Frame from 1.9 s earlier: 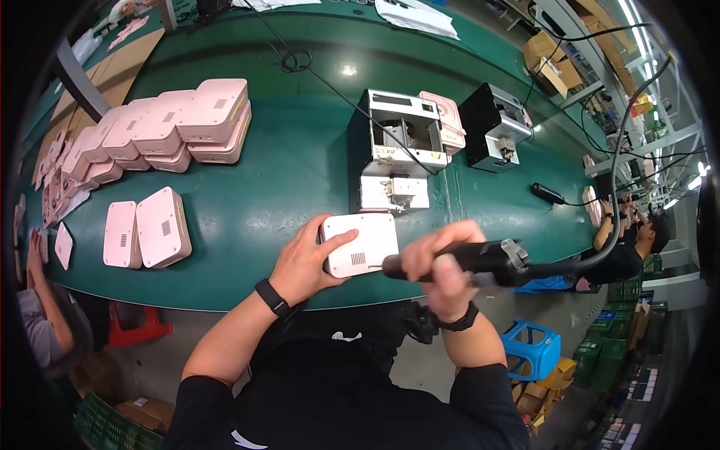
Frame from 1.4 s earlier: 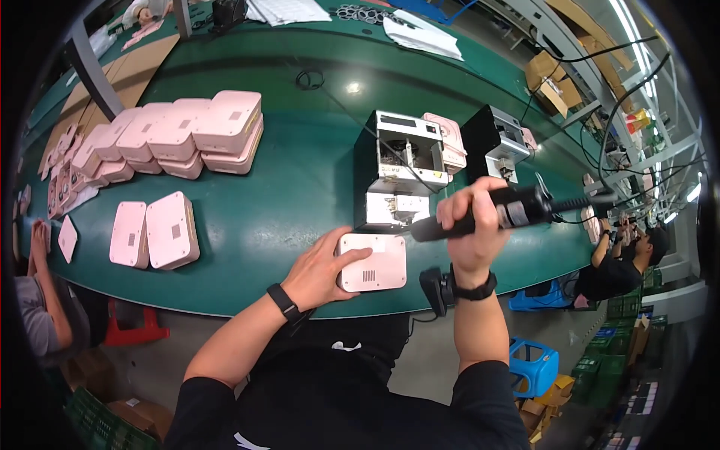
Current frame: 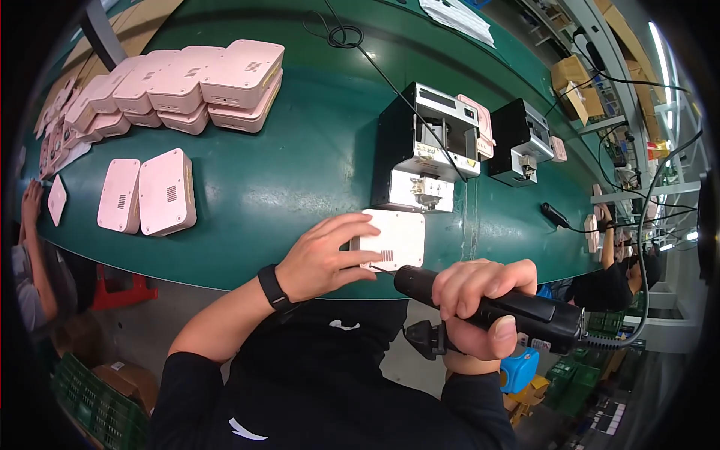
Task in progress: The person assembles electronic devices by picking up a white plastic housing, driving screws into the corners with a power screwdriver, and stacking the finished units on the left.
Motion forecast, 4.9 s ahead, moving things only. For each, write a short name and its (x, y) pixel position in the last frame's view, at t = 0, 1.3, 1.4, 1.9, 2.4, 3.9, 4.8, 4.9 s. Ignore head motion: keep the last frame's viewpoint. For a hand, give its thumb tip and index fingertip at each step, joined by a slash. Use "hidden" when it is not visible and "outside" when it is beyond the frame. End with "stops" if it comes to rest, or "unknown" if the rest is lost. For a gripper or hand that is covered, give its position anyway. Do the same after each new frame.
black power screwdriver: (495, 306) (462, 302) (458, 303) (445, 294) (499, 296) (522, 219) (534, 214) (521, 197)
pinkish-white plastic housing: (390, 240) (388, 247) (388, 245) (390, 249) (329, 161) (512, 95) stops
pinkish-white plastic housing: (168, 192) (168, 192) (168, 192) (168, 192) (168, 192) (377, 244) (391, 246) (395, 245)
left hand: (367, 277)/(377, 255) (367, 271)/(394, 230) (368, 268)/(393, 233) (370, 266)/(392, 231) (276, 140)/(313, 166) (355, 270)/(377, 231) (368, 272)/(391, 233) (373, 269)/(397, 230)
right hand: (507, 331)/(499, 282) (442, 305)/(449, 271) (429, 304)/(439, 271) (404, 297)/(420, 271) (514, 275)/(511, 269) (522, 198)/(513, 193) (526, 189)/(518, 183) (524, 177)/(517, 171)

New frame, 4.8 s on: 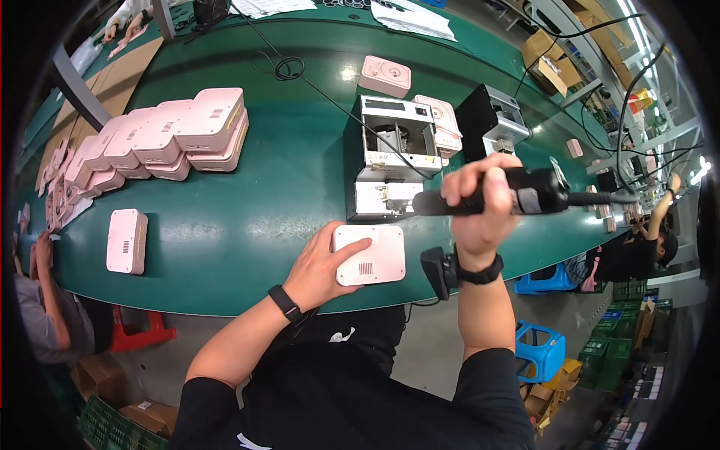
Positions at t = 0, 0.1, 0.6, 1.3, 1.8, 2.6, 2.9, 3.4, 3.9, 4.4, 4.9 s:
black power screwdriver: (495, 193) (477, 180) (460, 198) (481, 186) (481, 196) (437, 204) (435, 204) (475, 178) (488, 250) (474, 252) (485, 189)
pinkish-white plastic housing: (369, 254) (373, 253) (374, 250) (384, 252) (386, 253) (384, 250) (385, 251) (364, 250) stops
left hand: (355, 283)/(368, 242) (360, 280)/(374, 239) (363, 279)/(376, 238) (371, 279)/(385, 238) (377, 279)/(390, 238) (380, 279)/(390, 240) (379, 279)/(391, 240) (353, 277)/(364, 236) unknown
right hand: (479, 170)/(472, 166) (474, 158)/(468, 155) (448, 182)/(443, 180) (489, 158)/(479, 159) (476, 170)/(468, 164) (417, 192)/(417, 183) (413, 190)/(415, 185) (480, 153)/(471, 150) (488, 235)/(481, 223) (466, 242)/(464, 232) (481, 164)/(477, 157)

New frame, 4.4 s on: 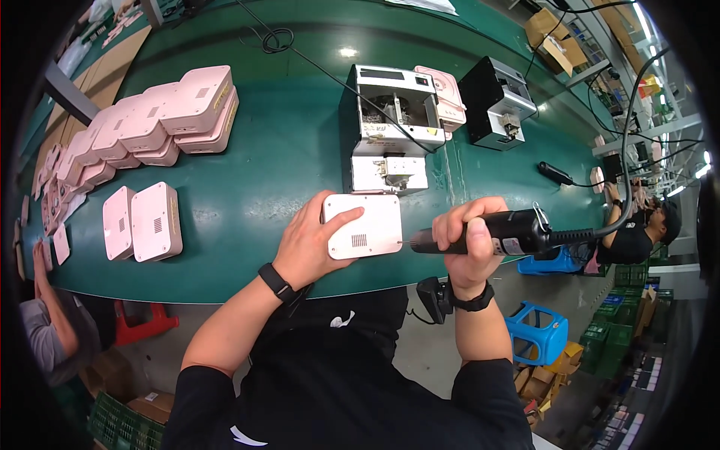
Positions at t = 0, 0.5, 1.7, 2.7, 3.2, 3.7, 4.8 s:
black power screwdriver: (481, 234) (494, 166) (466, 238) (414, 260) (400, 261) (481, 247) (474, 259)
pinkish-white plastic housing: (364, 230) (367, 229) (358, 228) (355, 230) (350, 229) (258, 251) (380, 12)
pinkish-white plastic housing: (156, 222) (156, 222) (156, 222) (156, 222) (156, 222) (156, 222) (231, 229)
right hand: (474, 222)/(471, 211) (490, 137)/(485, 130) (461, 229)/(455, 209) (382, 268)/(390, 232) (371, 270)/(382, 233) (487, 233)/(490, 221) (459, 246)/(478, 215)

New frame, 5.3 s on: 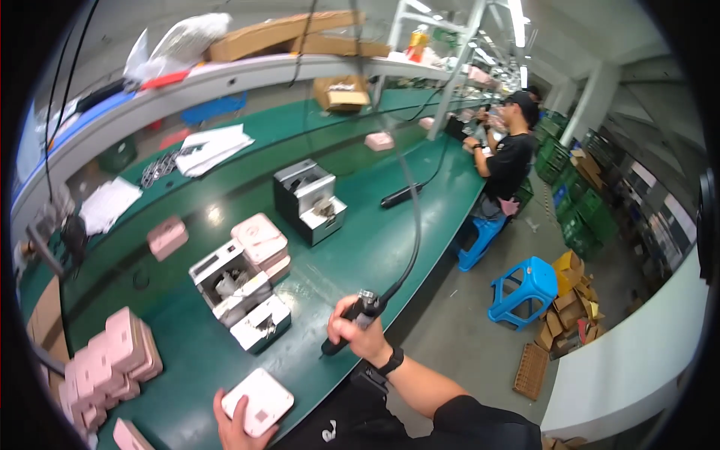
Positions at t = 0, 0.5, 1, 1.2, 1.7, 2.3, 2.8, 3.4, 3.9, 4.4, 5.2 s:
black power screwdriver: (353, 322) (327, 294) (275, 275) (286, 287) (291, 301) (306, 294) (277, 277) (264, 304) (266, 304) (277, 285) (262, 321)
pinkish-white plastic housing: (258, 402) (275, 378) (278, 373) (274, 373) (273, 376) (279, 371) (278, 370) (275, 371) (273, 371) (291, 361) (288, 361)
left hand: (274, 426)/(245, 396) (293, 406)/(263, 374) (296, 398)/(271, 364) (295, 396)/(270, 362) (294, 397)/(267, 364) (301, 391)/(278, 357) (295, 393)/(273, 359) (293, 391)/(271, 358) (294, 391)/(272, 359) (309, 382)/(289, 349) (309, 381)/(289, 349)
right hand: (335, 324)/(336, 313) (306, 290)/(311, 281) (250, 269)/(254, 265) (259, 279)/(264, 276) (271, 295)/(277, 289) (289, 288)/(292, 282) (259, 260)/(260, 261) (247, 295)/(250, 293) (247, 298)/(251, 294) (257, 273)/(258, 274) (240, 327)/(245, 318)

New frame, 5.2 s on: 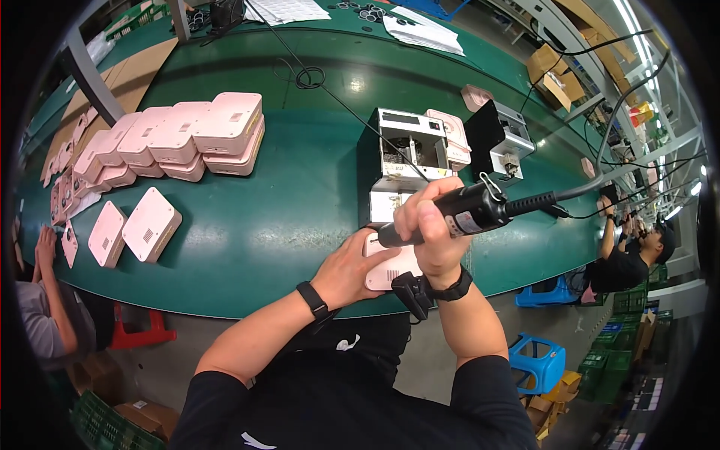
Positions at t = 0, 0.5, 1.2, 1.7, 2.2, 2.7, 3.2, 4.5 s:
black power screwdriver: (446, 217) (498, 213) (486, 257) (474, 258) (490, 196) (460, 273) (444, 282) (427, 289)
pinkish-white plastic housing: (393, 261) (373, 270) (368, 257) (370, 255) (368, 261) (358, 257) (360, 255) (367, 274)
left hand: (382, 290)/(397, 250) (359, 292)/(372, 250) (350, 283)/(364, 240) (350, 282)/(365, 239) (352, 284)/(364, 241) (354, 282)/(366, 239) (354, 281)/(366, 239) (380, 285)/(393, 247)
right hand: (419, 205)/(425, 199) (485, 190)/(483, 187) (474, 243)/(472, 233) (461, 246)/(462, 238) (491, 174)/(485, 172) (446, 269)/(444, 250) (424, 282)/(428, 261) (423, 274)/(421, 268)

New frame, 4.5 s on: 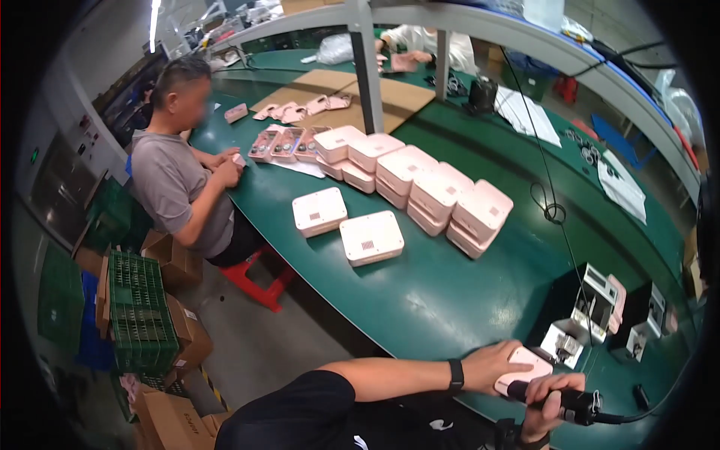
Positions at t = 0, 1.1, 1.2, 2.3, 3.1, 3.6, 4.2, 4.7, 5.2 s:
black power screwdriver: (554, 400) (602, 399) (602, 397) (602, 401) (605, 361) (594, 363) (609, 357) (598, 353) (620, 349)
pinkish-white plastic housing: (523, 372) (506, 326) (511, 316) (617, 266) stops
pinkish-white plastic housing: (372, 237) (372, 237) (372, 237) (510, 374) (521, 367) (519, 366) (531, 370) (532, 369) (539, 377)
left hand: (501, 389)/(532, 366) (474, 293)/(492, 315) (477, 285)/(498, 306) (470, 389)/(505, 365) (481, 385)/(515, 354) (479, 385)/(513, 355) (490, 390)/(525, 359) (490, 389)/(527, 360) (498, 396)/(534, 369)
right hand: (560, 388)/(558, 385) (591, 387)/(586, 395) (590, 385)/(584, 393) (609, 383)/(612, 381) (609, 342)/(607, 342) (592, 347)/(592, 347) (614, 339)/(612, 338) (597, 335)/(598, 334) (628, 329)/(625, 328)

